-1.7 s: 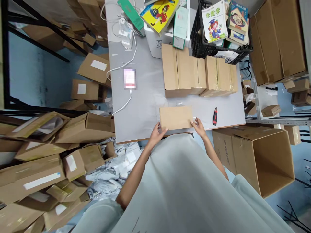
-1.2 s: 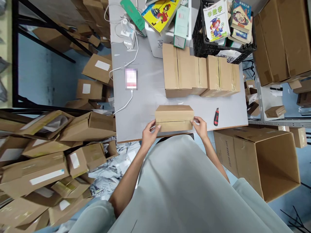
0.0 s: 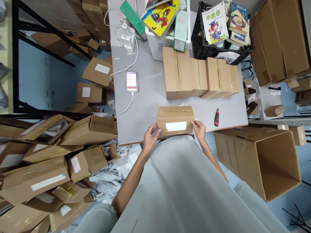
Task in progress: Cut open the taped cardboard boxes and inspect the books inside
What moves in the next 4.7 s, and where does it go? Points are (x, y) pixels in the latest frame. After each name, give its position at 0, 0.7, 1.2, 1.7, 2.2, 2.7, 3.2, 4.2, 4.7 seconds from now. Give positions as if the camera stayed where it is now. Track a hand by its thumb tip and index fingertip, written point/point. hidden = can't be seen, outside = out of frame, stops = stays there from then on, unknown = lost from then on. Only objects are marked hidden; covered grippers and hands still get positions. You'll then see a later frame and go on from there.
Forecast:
small taped cardboard box with white label: (175, 121) (174, 121) (173, 124) (173, 124) (173, 121) (176, 124) (184, 125) (175, 121) (178, 124)
left hand: (160, 130)/(157, 124) (165, 134)/(161, 129) (157, 122)/(156, 120) (154, 121)/(156, 122) (157, 121)/(157, 123) (169, 125)/(162, 120) (166, 118)/(167, 122) (156, 116)/(155, 114) (165, 131)/(164, 126)
right hand: (192, 122)/(191, 121) (187, 130)/(186, 127) (190, 120)/(188, 119) (191, 120)/(187, 123) (194, 121)/(189, 122) (184, 121)/(182, 119) (199, 121)/(199, 115) unknown

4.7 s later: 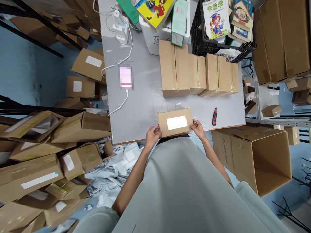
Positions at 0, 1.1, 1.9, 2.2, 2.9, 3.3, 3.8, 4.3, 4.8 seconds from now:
small taped cardboard box with white label: (175, 123) (172, 122) (172, 122) (172, 122) (176, 120) (185, 118) (196, 115) (196, 119) (196, 118)
red and black utility knife: (214, 117) (214, 117) (214, 117) (214, 117) (214, 113) (215, 114) (218, 115) (211, 115) (195, 121)
row of taped cardboard boxes: (199, 72) (199, 75) (213, 79) (215, 79) (218, 73) stops
left hand: (162, 130)/(161, 125) (174, 76)/(166, 75) (196, 79)/(187, 76) (192, 86)/(185, 82) (171, 120)/(162, 117) unknown
right hand: (189, 124)/(190, 120) (222, 88)/(228, 88) (239, 87)/(243, 88) (242, 89)/(246, 91) (212, 116)/(213, 115) unknown

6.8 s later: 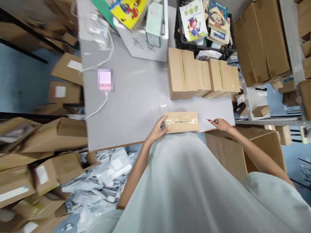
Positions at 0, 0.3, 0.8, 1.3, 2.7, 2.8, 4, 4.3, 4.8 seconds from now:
small taped cardboard box with white label: (181, 122) (179, 125) (168, 124) (178, 121) (187, 116) stops
red and black utility knife: (212, 122) (198, 123) (191, 123) (197, 117) (183, 124) (183, 124) (176, 122) (178, 126) (189, 134)
left hand: (169, 127)/(167, 116) (165, 128)/(163, 117) (161, 128)/(159, 120) (163, 123)/(167, 119) (174, 113)/(171, 112) (174, 113)/(171, 112) (171, 112)/(173, 112) (172, 113)/(173, 113) (171, 113)/(173, 111)
right hand: (209, 121)/(212, 125) (196, 117)/(196, 126) (189, 115)/(187, 122) (197, 107)/(192, 115) (184, 128)/(180, 120) (183, 127)/(179, 119) (181, 128)/(179, 120) (184, 135)/(181, 125) (193, 140)/(190, 131)

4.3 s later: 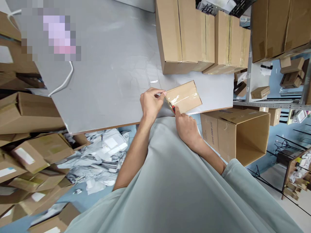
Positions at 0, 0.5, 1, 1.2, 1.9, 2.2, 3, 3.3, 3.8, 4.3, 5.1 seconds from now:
small taped cardboard box with white label: (183, 98) (183, 97) (181, 95) (182, 95) (181, 94) (181, 94) (177, 96) (165, 102) (179, 100) stops
red and black utility knife: (173, 108) (186, 117) (201, 102) (199, 98) (198, 95) (197, 95) (211, 101) (207, 99) (201, 96) (180, 102) (176, 103)
left hand: (165, 92)/(167, 92) (165, 91)/(167, 89) (192, 110)/(195, 92) (192, 109)/(194, 93) (192, 109)/(194, 92) (191, 109)/(194, 93) (182, 110)/(183, 84) (156, 118)/(145, 91) (160, 115)/(158, 98) (155, 107)/(148, 93) (157, 104)/(158, 104)
right hand: (181, 119)/(177, 107) (190, 125)/(187, 114) (202, 107)/(202, 96) (201, 105)/(200, 95) (200, 104)/(200, 90) (200, 102)/(200, 89) (209, 104)/(205, 104) unknown

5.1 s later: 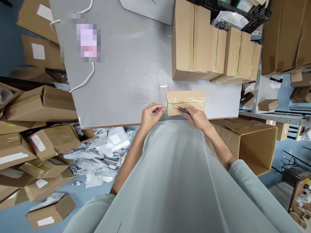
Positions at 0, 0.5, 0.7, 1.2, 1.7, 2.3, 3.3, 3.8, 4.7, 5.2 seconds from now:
red and black utility knife: (183, 109) (182, 107) (182, 108) (178, 108) (199, 103) (213, 107) (207, 105) (204, 104) (181, 109) (181, 112)
left hand: (164, 109)/(165, 108) (162, 106)/(164, 106) (164, 103)/(165, 100) (172, 115)/(171, 100) (173, 115)/(171, 99) (196, 117)/(198, 94) (185, 123)/(173, 89) (170, 94)/(168, 92) (174, 94)/(174, 95) (176, 95)/(174, 97)
right hand: (186, 114)/(183, 109) (186, 110)/(183, 106) (186, 111)/(182, 106) (185, 110)/(181, 108) (205, 105)/(202, 106) (216, 109)/(212, 105) unknown

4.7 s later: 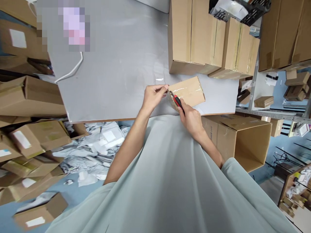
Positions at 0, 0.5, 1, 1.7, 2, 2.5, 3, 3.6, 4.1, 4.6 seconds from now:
small taped cardboard box with white label: (187, 94) (187, 95) (187, 97) (185, 93) (184, 91) (182, 86) (185, 91) (162, 99) (158, 95) (173, 96)
red and black utility knife: (177, 102) (179, 104) (188, 120) (217, 98) (215, 89) (214, 115) (211, 103) (204, 99) stops
left hand: (171, 86)/(170, 88) (172, 87)/(170, 90) (169, 89)/(170, 91) (199, 106)/(199, 88) (198, 103)/(199, 86) (195, 100)/(194, 81) (191, 105)/(196, 83) (167, 114)/(161, 92) (150, 95)/(148, 86) (156, 94)/(156, 92)
right hand: (180, 108)/(179, 98) (183, 114)/(181, 104) (189, 128)/(186, 119) (206, 104)/(206, 94) (203, 97)/(202, 86) (211, 121)/(208, 118) (205, 108)/(207, 103) (183, 96)/(178, 97) (177, 96)/(175, 96) (190, 99)/(190, 94)

